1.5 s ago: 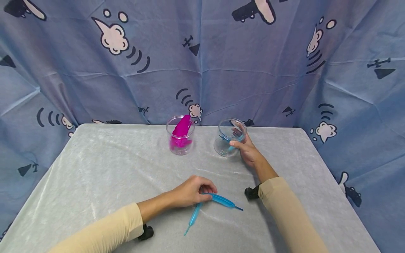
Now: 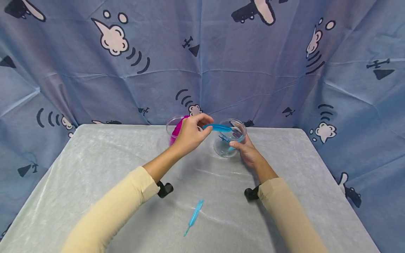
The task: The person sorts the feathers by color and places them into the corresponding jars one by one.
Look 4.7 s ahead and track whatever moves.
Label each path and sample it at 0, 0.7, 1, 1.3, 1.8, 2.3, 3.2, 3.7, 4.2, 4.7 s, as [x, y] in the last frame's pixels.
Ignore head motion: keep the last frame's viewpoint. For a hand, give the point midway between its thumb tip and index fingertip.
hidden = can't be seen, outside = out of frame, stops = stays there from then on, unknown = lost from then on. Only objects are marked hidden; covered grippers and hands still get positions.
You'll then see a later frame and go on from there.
blue feather with dark quill: [221, 128] [227, 126] [226, 129] [226, 132] [228, 134] [227, 138] stops
left hand: [219, 125] [228, 123] [230, 125] [233, 126] [234, 129] [235, 132] [219, 187] [209, 200] stops

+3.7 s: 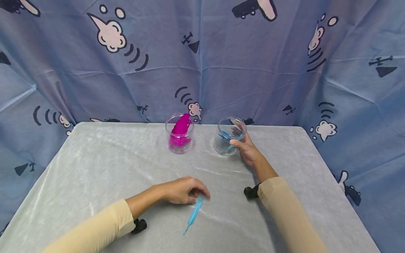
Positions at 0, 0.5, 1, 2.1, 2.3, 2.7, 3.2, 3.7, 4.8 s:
slim light blue feather: [194, 214] [194, 214] [193, 218] [207, 174] [206, 165] [210, 147] [217, 129] [223, 119] [227, 134]
left hand: [208, 198] [209, 201] [210, 201] [210, 161] [209, 151] [214, 135] [219, 118] [224, 108] [232, 128]

